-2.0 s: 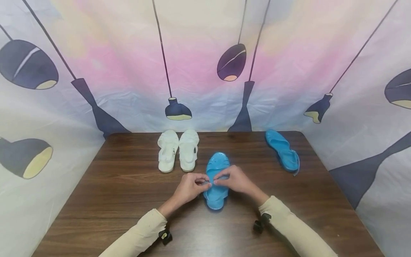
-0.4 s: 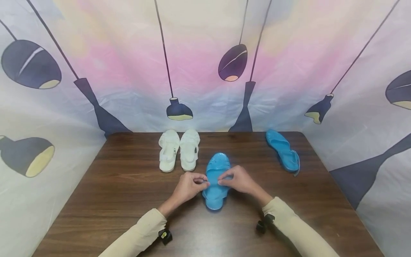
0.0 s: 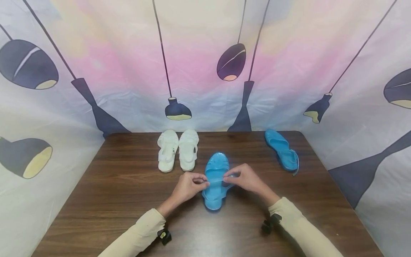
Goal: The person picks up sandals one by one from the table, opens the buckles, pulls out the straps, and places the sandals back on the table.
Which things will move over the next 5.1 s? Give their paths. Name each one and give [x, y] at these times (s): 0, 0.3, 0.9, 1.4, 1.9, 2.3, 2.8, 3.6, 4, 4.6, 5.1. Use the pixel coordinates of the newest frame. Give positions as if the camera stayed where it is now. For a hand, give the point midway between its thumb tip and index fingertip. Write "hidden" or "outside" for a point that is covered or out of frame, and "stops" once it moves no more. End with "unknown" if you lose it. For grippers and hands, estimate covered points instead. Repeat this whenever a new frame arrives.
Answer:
blue sandal: [216, 181] [216, 181] [216, 181] [216, 181] [216, 181] [216, 181] [217, 181] [227, 171] [237, 160] [252, 148] [258, 147]
left hand: [204, 184] [203, 184] [203, 183] [203, 182] [201, 185] [204, 186] [205, 185] [218, 177] [228, 166] [244, 152] [250, 150]
right hand: [217, 180] [220, 177] [216, 173] [210, 172] [222, 176] [220, 188] [217, 188] [228, 176] [240, 164] [258, 150] [285, 144]

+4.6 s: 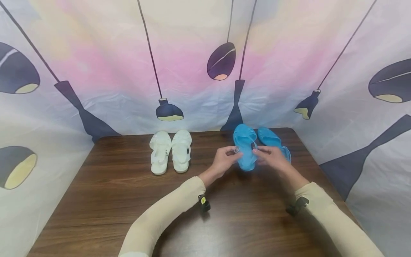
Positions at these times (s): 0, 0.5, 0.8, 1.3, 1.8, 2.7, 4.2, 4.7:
blue sandal: [274, 144] [275, 147] [275, 147] [275, 146] [275, 147] [275, 148] [266, 142] [249, 145]
left hand: [237, 151] [243, 149] [245, 150] [244, 149] [245, 149] [241, 146] [260, 139] [246, 146]
right hand: [251, 149] [277, 141] [283, 144] [280, 147] [280, 147] [281, 148] [275, 140] [255, 146]

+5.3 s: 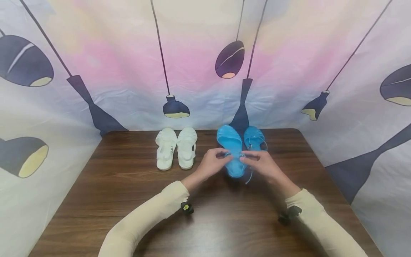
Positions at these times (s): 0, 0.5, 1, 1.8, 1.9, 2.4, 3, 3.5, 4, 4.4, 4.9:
blue sandal: [232, 151] [222, 162] [219, 173] stops
left hand: [227, 155] [217, 167] [213, 176] [211, 173] [211, 171] [220, 172] [225, 179] [223, 182] stops
right hand: [235, 157] [225, 168] [222, 177] [221, 179] [222, 179] [227, 181] [226, 186] [227, 187] [226, 186] stops

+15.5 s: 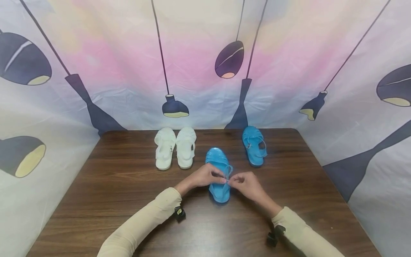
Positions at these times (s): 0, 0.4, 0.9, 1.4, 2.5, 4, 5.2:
left hand: [222, 181] [221, 181] [221, 180] [221, 181] [221, 180] [211, 177] [213, 178]
right hand: [224, 184] [224, 181] [224, 176] [225, 175] [238, 170] [222, 176] [219, 180]

